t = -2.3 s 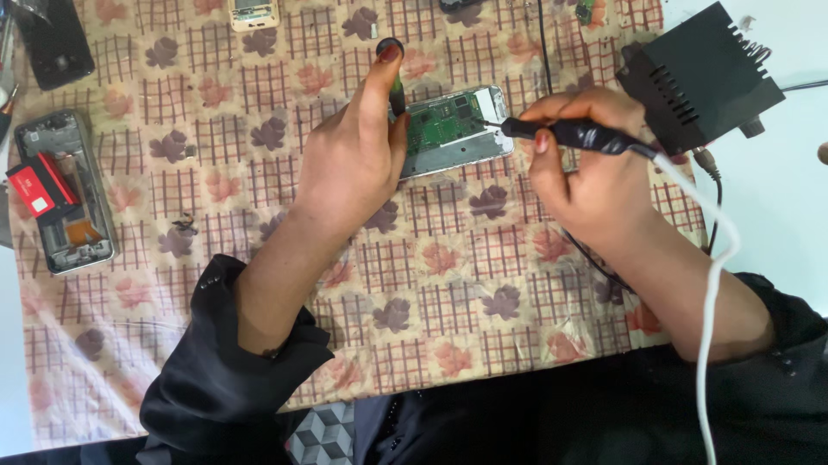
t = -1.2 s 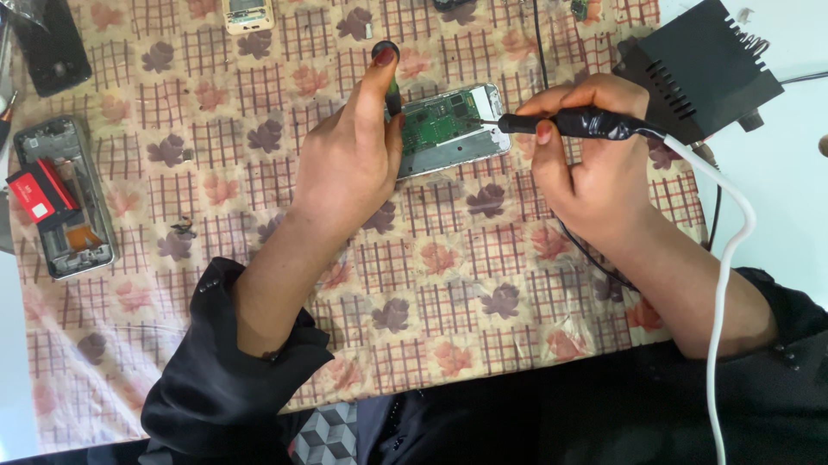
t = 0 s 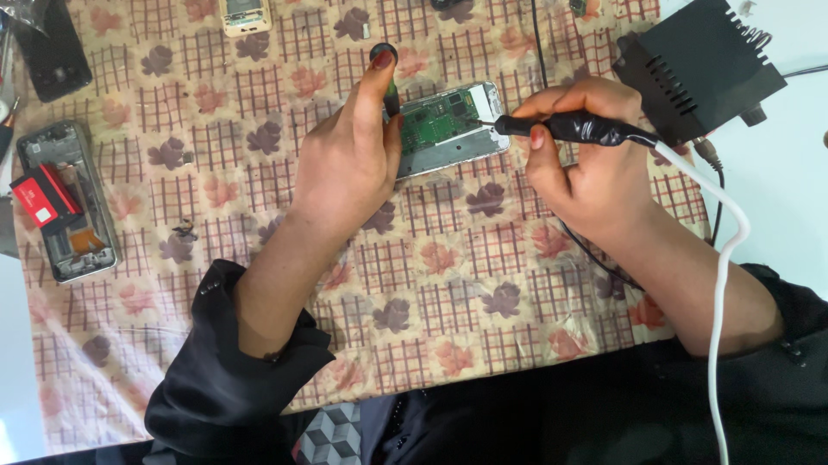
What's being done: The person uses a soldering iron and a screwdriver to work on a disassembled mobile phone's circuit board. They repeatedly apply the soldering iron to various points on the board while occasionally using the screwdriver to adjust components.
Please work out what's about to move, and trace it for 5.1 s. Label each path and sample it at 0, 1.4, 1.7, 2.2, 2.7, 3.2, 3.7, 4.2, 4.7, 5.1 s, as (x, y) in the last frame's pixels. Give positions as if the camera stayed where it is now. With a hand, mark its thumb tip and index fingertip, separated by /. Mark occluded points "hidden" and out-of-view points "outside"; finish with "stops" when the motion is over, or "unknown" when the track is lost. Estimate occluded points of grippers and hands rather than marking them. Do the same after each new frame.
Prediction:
black soldering iron with white cord: (564, 128) (568, 118) (571, 123) (601, 90) (578, 113) (575, 116) (568, 120) (577, 118) (587, 121) (586, 128)
left hand: (394, 116)/(374, 60) (395, 118)/(379, 57) (397, 117)/(379, 56) (398, 120)/(374, 59) (400, 115)/(392, 61) (399, 111)/(374, 44) (400, 108)/(372, 41) (395, 111)/(368, 53) (395, 119)/(359, 61) (404, 122)/(368, 52)
right hand: (537, 126)/(564, 113) (535, 108)/(569, 96) (541, 120)/(573, 99) (576, 90)/(617, 75) (546, 117)/(568, 93) (548, 122)/(549, 106) (546, 130)/(549, 106) (546, 128)/(571, 94) (555, 131)/(591, 97) (562, 135)/(575, 120)

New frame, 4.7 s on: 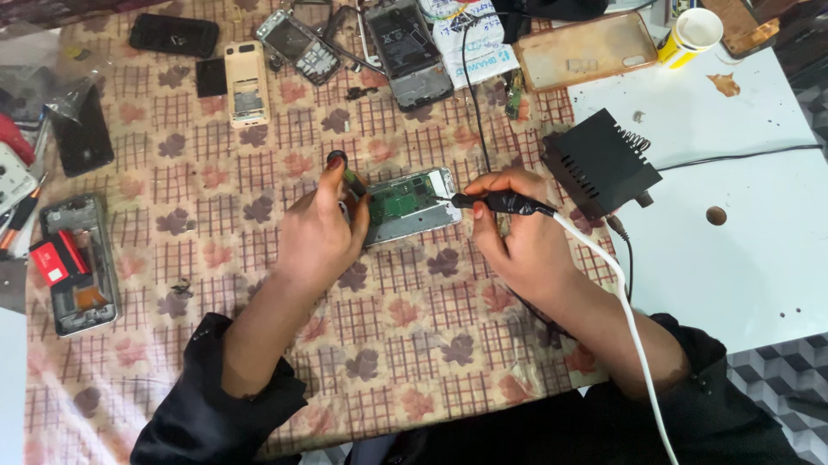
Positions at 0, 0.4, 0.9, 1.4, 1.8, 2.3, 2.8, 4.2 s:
right hand: (476, 208)/(497, 185) (483, 211)/(489, 201) (487, 209)/(500, 197) (484, 215)/(495, 198) (482, 214)/(497, 198) (479, 215)/(491, 197) (479, 218)/(484, 202) (481, 216)/(483, 204)

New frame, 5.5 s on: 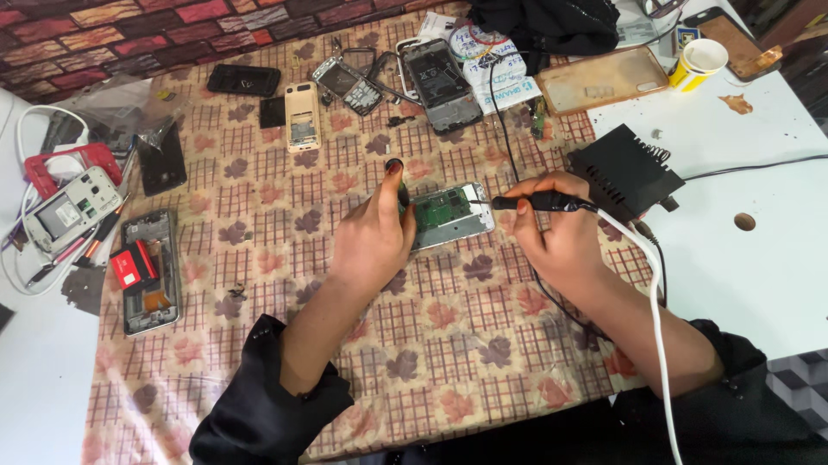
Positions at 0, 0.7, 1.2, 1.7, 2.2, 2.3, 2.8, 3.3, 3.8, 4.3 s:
black soldering iron with white cord: (537, 201) (527, 205) (531, 200) (527, 203) (526, 207) (526, 210) (525, 210) (523, 211) (520, 215) (538, 193)
right hand: (522, 202)/(540, 192) (511, 209)/(511, 203) (516, 201)/(519, 193) (513, 207)/(511, 199) (509, 213)/(525, 198) (510, 215)/(521, 201) (510, 215)/(518, 202) (509, 216)/(520, 199) (504, 219)/(511, 201) (526, 195)/(545, 181)

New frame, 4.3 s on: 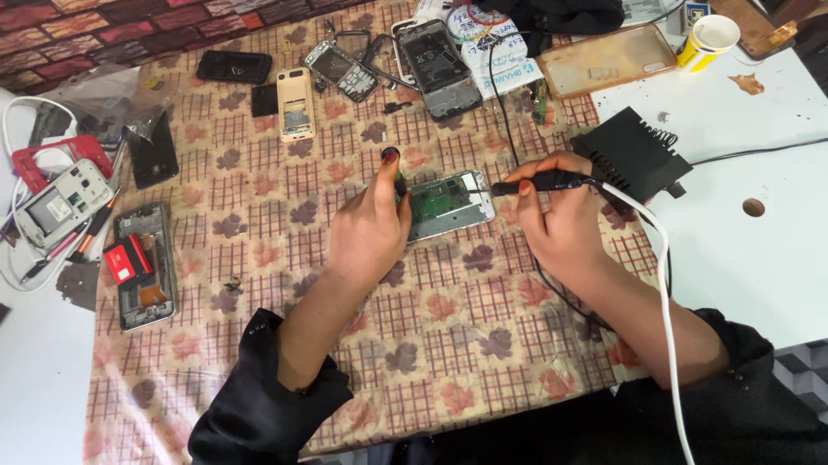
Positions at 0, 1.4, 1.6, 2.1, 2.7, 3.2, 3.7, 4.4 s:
black soldering iron with white cord: (540, 182) (523, 199) (523, 199) (525, 198) stops
green and black screwdriver: (400, 185) (402, 182) (401, 182) (399, 181) (397, 182) (395, 183) (407, 186) (420, 193)
left hand: (407, 199)/(385, 154) (406, 199)/(389, 155) (407, 198)/(388, 153) (407, 196)/(388, 159) (407, 194)/(387, 164) (409, 195)/(384, 170) (417, 200)/(401, 174) (425, 205)/(414, 185)
right hand: (527, 184)/(547, 170) (506, 204)/(505, 191) (505, 203)/(509, 189) (508, 204)/(506, 188) (512, 204)/(513, 187) (509, 201)/(509, 189) (513, 202)/(533, 179) (509, 199)/(523, 185)

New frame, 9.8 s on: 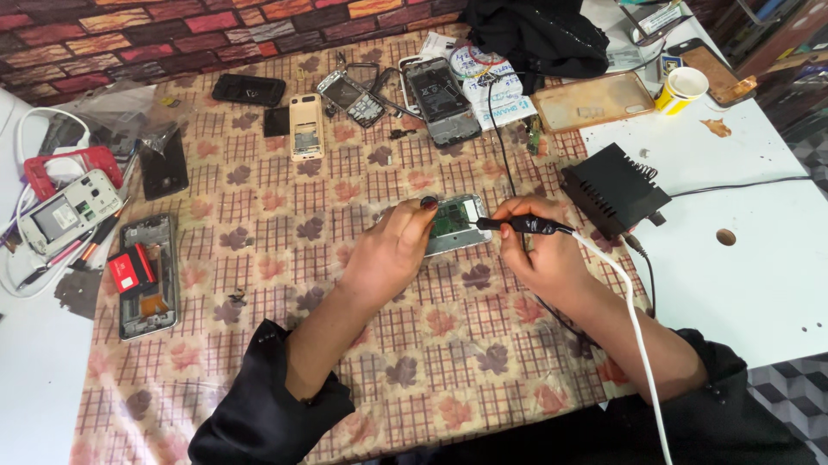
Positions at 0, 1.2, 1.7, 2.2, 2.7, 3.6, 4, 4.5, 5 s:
green and black screwdriver: (431, 214) (430, 213) (431, 213) (433, 213) (435, 212) (434, 213) (426, 210) (384, 191) (385, 192)
left hand: (426, 227)/(427, 207) (428, 225)/(426, 208) (422, 226)/(428, 208) (424, 226)/(431, 207) (423, 227)/(433, 206) (423, 229)/(433, 207) (428, 221)/(423, 199) (395, 203)/(352, 156) (394, 206)/(354, 158)
right hand: (504, 229)/(506, 222) (506, 222)/(518, 212) (504, 224)/(508, 222) (504, 226)/(505, 220) (506, 224)/(511, 220) (506, 224)/(507, 221) (506, 224)/(509, 222) (508, 222)/(509, 218) (508, 220)/(519, 209)

